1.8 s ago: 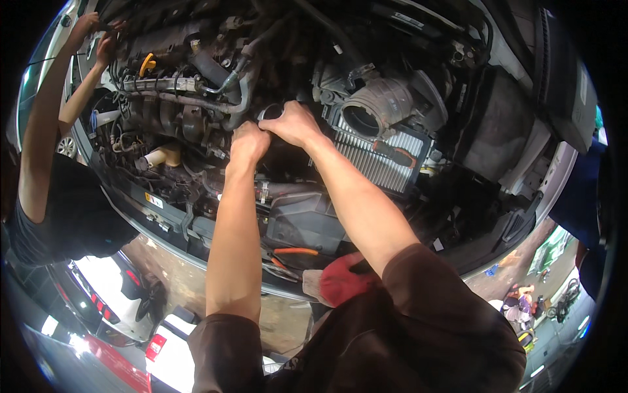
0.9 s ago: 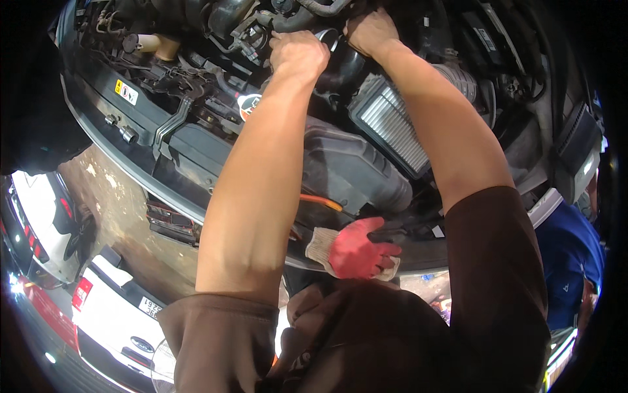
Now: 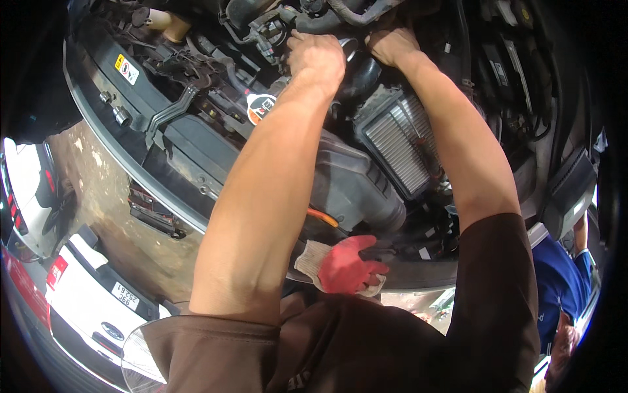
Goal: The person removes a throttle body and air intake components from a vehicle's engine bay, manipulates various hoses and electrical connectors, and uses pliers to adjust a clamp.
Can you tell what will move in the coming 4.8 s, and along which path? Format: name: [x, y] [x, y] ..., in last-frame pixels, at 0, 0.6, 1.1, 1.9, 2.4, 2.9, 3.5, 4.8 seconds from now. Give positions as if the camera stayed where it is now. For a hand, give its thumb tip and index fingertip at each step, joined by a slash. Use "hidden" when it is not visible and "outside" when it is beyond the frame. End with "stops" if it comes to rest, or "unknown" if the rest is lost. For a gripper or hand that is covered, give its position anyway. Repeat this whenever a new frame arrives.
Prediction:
metal throttle body: [346, 47] [353, 47] [355, 43] [354, 47] hidden hidden [335, 58] hidden
silver locking pliers: hidden hidden hidden hidden hidden hidden [240, 214] [362, 72]
left hand: [331, 55]/[317, 43] [340, 52]/[320, 43] [345, 57]/[324, 44] [338, 57]/[327, 47] [335, 58]/[321, 46] [333, 59]/[323, 54] [253, 219]/[239, 218] [369, 84]/[365, 97]
right hand: [370, 41]/[376, 42] [373, 40]/[378, 40] [372, 43]/[375, 44] [371, 39]/[378, 38] [371, 37]/[377, 38] [366, 36]/[374, 27] [364, 37]/[371, 18] [357, 39]/[358, 7]

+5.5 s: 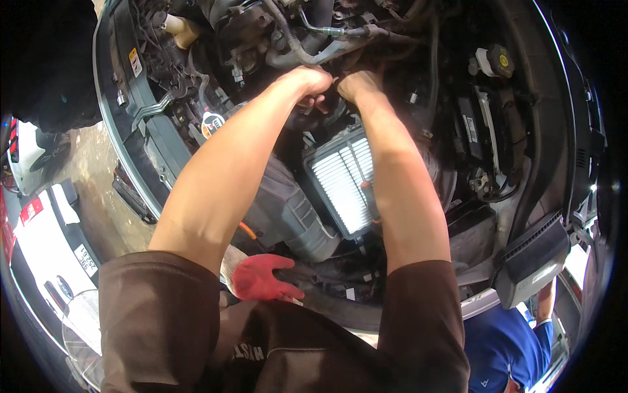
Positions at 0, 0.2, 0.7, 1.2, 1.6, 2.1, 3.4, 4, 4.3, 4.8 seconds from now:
metal throttle body: [302, 97] [302, 97] [302, 97] [302, 97] [302, 97] [302, 97] [302, 97] [315, 94] stops
silver locking pliers: [316, 98] [316, 101] [312, 102] [287, 93] [297, 94] [297, 94] [176, 189] [175, 180] stops
left hand: [328, 78]/[326, 93] [334, 78]/[324, 95] [333, 81]/[321, 82] [333, 90]/[324, 88] [337, 91]/[333, 88] [337, 93]/[334, 88] [198, 214]/[171, 195] [312, 109]/[305, 81] [307, 101]/[299, 79] [308, 105]/[297, 84]
right hand: [338, 72]/[342, 50] [334, 77]/[342, 55] [337, 81]/[342, 55] [338, 80]/[346, 72] [345, 77]/[351, 69] [347, 81]/[351, 76] [338, 72]/[352, 43] [339, 71]/[353, 42] [343, 75]/[357, 40] [344, 76]/[355, 50]

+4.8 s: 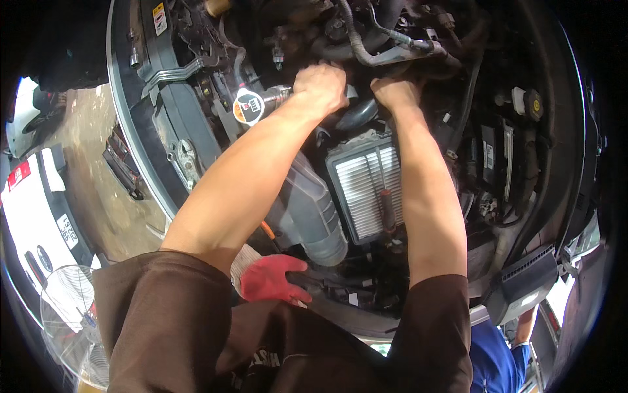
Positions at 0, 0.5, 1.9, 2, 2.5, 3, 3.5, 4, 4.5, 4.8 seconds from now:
metal throttle body: [347, 90] [353, 89] [369, 85] hidden hidden hidden hidden hidden hidden hidden
left hand: [339, 101]/[331, 77] [346, 96]/[331, 78] [352, 90]/[350, 78] [352, 93]/[349, 77] [357, 91]/[356, 84] [358, 87]/[357, 79] [360, 86]/[358, 76] [353, 96]/[349, 82] [359, 97]/[352, 85] [356, 98]/[350, 89]
right hand: [378, 79]/[392, 55] [379, 81]/[394, 54] [385, 82]/[398, 64] [385, 82]/[399, 66] [391, 83]/[401, 68] [384, 75]/[396, 61] [389, 79]/[397, 65] [384, 77]/[388, 67] [380, 73]/[380, 67] [380, 74]/[377, 65]

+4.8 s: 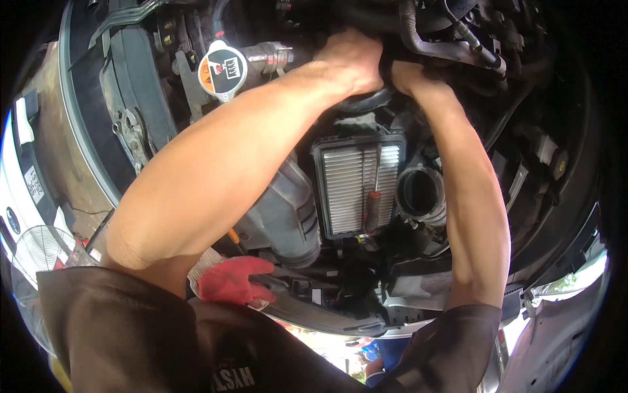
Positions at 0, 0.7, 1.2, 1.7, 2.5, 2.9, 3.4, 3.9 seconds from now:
left hand: [366, 75]/[360, 61] [360, 72]/[362, 59] [365, 75]/[365, 58] [368, 72]/[368, 48] [359, 65]/[352, 33] [362, 60]/[349, 31] [355, 51]/[354, 12] [352, 62]/[351, 28]
right hand: [399, 54]/[398, 43] [397, 63]/[402, 47] [390, 61]/[396, 46] [391, 59]/[400, 51] [407, 276]/[419, 258] [333, 306]/[346, 297] [326, 304]/[335, 299] [328, 297]/[335, 291]

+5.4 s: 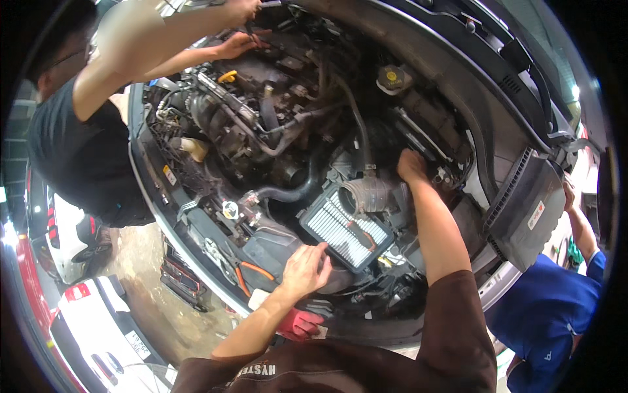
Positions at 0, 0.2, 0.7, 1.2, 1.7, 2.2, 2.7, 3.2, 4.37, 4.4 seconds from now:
white cigarette: hidden hidden hidden [299, 326] [327, 307] [329, 306] [329, 304] [344, 311] [372, 317] [373, 317]
left hand: [323, 258]/[323, 244] [326, 255]/[325, 241] [328, 311]/[329, 301] [284, 322]/[290, 313] [212, 239]/[218, 240] [246, 233]/[252, 232] [239, 243]/[245, 241] [213, 234]/[217, 227] [193, 226]/[191, 215] [193, 225]/[190, 215]
right hand: [403, 155]/[403, 156] [409, 151]/[413, 147] [332, 314]/[331, 308] [309, 329]/[312, 323] [329, 316]/[331, 312] [333, 314]/[333, 311] [333, 312]/[332, 310] [345, 319]/[347, 313] [370, 326]/[377, 319] [369, 325]/[377, 319]

